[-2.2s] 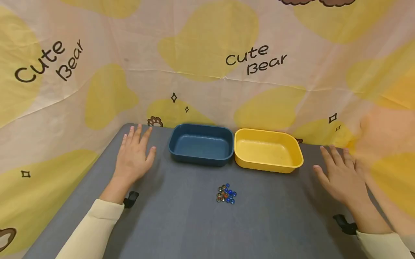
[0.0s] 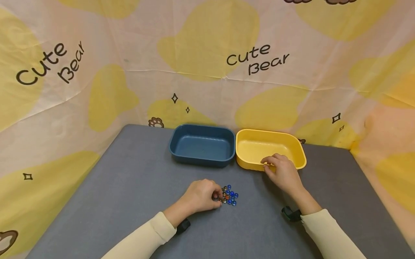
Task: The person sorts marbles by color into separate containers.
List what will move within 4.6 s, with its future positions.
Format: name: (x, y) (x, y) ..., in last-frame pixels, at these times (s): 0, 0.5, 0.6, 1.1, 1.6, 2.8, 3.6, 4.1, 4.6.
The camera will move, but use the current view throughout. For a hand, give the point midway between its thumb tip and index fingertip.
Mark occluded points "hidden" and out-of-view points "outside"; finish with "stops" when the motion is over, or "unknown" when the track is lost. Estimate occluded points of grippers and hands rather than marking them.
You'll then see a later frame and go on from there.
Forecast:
amber-brown glass marble: (220, 201) (220, 201) (220, 201) (218, 194) (215, 177) (207, 143) (205, 143) (204, 145) hidden
left hand: (218, 202) (218, 202) (217, 202) (215, 195) (212, 179) (204, 145) stops

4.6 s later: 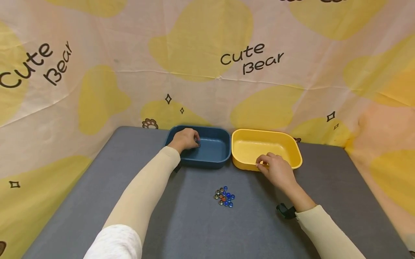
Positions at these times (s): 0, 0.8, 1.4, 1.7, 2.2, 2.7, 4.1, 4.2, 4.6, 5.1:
left hand: (197, 145) (195, 143) (193, 150) (195, 153) (206, 167) (213, 186) (213, 199) (213, 199) (213, 199) (211, 190)

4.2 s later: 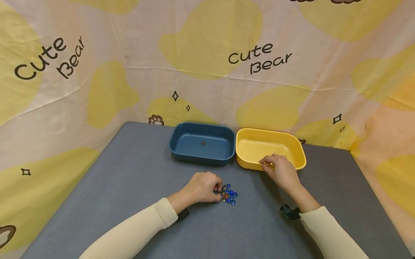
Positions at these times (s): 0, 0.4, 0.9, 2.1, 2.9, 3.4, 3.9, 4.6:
olive-amber glass marble: (220, 194) (220, 194) (219, 187) (203, 145) (198, 144) (198, 145) (197, 145) hidden
left hand: (216, 196) (216, 196) (214, 187) (200, 147) (195, 146) stops

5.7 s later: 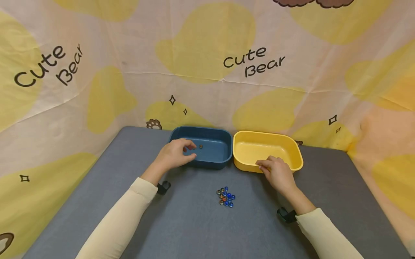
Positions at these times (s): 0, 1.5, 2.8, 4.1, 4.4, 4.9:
dark greenish glass marble: (219, 192) (219, 192) (218, 191) (215, 171) (209, 158) (202, 142)
left hand: (194, 153) (216, 188) (214, 192) (212, 173) (206, 159) (199, 144)

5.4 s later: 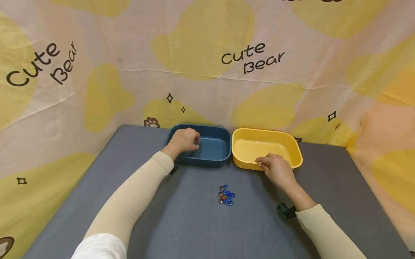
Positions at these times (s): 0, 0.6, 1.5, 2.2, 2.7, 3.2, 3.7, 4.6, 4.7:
dark greenish glass marble: (199, 145) (199, 148) hidden hidden hidden (178, 144) stops
left hand: (196, 147) (197, 149) (195, 150) (194, 142) (197, 151) (207, 168) (215, 184) (220, 188) (220, 188)

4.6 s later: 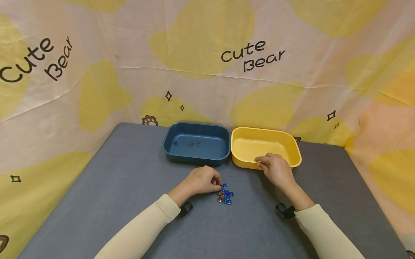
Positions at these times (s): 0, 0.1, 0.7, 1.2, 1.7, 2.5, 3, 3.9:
dark amber glass marble: (221, 187) (221, 187) (221, 181) (217, 167) (211, 151) (208, 145) (206, 146) hidden
left hand: (218, 188) (218, 188) (217, 182) (214, 169) (208, 153) (206, 145) stops

